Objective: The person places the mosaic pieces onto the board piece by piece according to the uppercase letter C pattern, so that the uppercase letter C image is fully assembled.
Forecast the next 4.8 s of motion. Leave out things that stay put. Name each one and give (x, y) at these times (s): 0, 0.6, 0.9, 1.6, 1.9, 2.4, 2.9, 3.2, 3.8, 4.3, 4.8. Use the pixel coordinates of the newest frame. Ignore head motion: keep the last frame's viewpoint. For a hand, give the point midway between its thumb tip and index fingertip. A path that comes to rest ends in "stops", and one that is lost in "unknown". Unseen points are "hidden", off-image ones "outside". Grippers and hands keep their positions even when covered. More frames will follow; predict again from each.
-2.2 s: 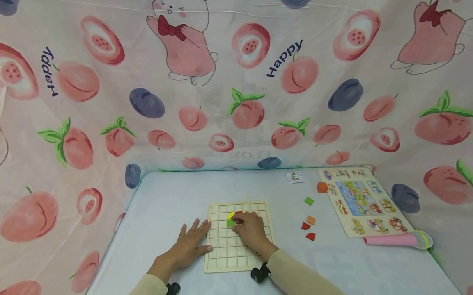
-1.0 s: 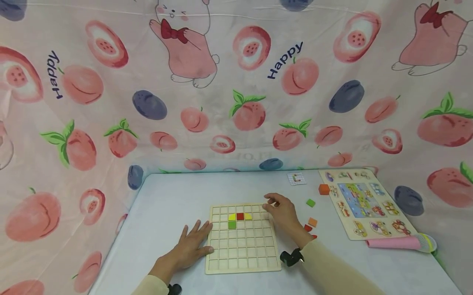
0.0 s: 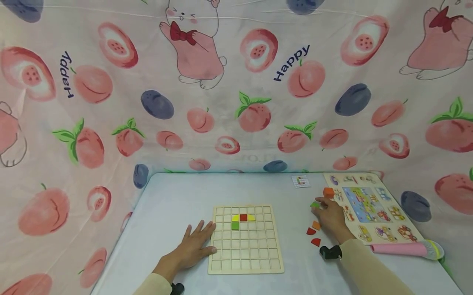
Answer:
green square tile: (315, 205) (314, 207) (313, 207) (308, 199) (300, 198) (284, 199) (266, 208) (254, 215) (239, 226) (236, 233) (235, 233)
right hand: (316, 204) (314, 207) (315, 207) (310, 200) (304, 198) (287, 200) (269, 207) (257, 215) (241, 227) (239, 233) (238, 234)

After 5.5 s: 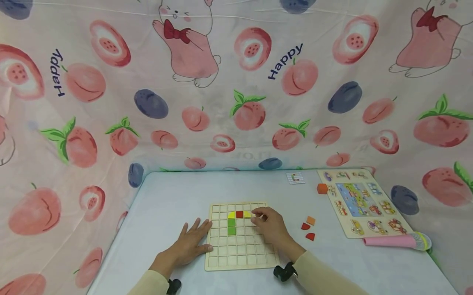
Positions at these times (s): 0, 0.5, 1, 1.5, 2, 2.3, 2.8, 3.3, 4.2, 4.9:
red quarter-circle tile: (310, 237) (310, 237) (310, 237) (310, 235) (309, 238) (308, 234) (290, 221) (253, 223) (282, 225) (283, 230)
right hand: (253, 216) (294, 213) (305, 225) (309, 234) (310, 237) (309, 234) (293, 221) (256, 223) (284, 223) (283, 229)

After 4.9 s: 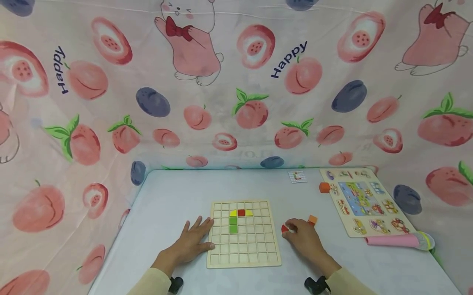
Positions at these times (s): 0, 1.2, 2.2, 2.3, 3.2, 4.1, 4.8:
red quarter-circle tile: (285, 229) (269, 219) (234, 237) stops
orange square tile: (313, 220) (313, 220) (313, 220) (313, 220) (313, 220) (312, 217) (309, 211)
right hand: (285, 228) (271, 220) (236, 237) (236, 237) (263, 217) (317, 218) (310, 211)

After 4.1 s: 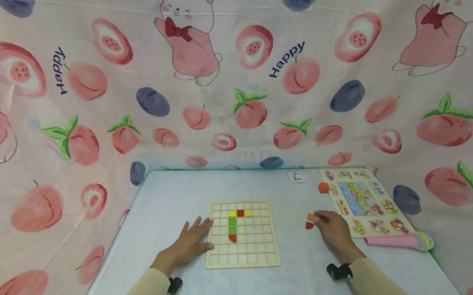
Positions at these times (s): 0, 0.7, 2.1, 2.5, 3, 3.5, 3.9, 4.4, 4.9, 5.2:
orange square tile: (311, 217) (308, 211) (258, 218) (247, 227) (241, 237) stops
right hand: (316, 218) (309, 211) (260, 217) (249, 225) (243, 236) (250, 226) (291, 215) (306, 226) stops

